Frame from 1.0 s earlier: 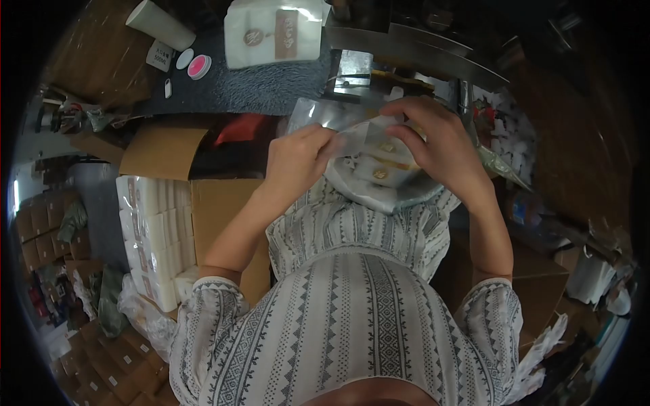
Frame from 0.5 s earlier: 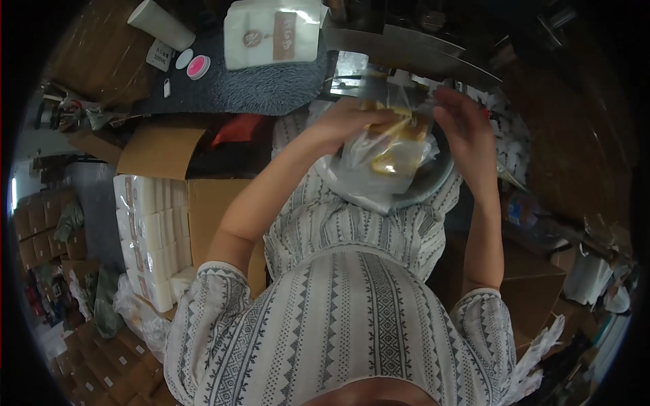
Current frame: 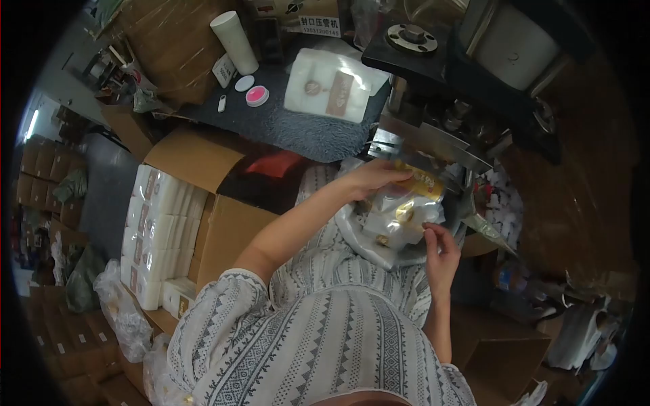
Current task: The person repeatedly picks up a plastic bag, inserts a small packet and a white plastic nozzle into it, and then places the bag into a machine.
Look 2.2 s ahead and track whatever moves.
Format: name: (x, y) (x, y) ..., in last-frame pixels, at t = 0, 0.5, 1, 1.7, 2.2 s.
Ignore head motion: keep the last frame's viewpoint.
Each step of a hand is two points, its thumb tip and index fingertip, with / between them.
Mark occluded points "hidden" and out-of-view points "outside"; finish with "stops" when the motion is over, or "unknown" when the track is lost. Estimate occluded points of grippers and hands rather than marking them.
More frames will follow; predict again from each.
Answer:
clear spout pouch with yellow label: (411, 199) (399, 208) (395, 219) hidden hidden
large translucent plastic bag: (370, 235) (370, 235) (358, 229) (363, 232) (361, 245)
left hand: (412, 173)/(411, 179) (390, 212)/(392, 214) (349, 209)/(336, 205) (340, 221)/(343, 238) (271, 205)/(267, 229)
right hand: (428, 232)/(426, 226) (387, 264)/(386, 259) outside (371, 240)/(381, 230) (407, 290)/(415, 283)

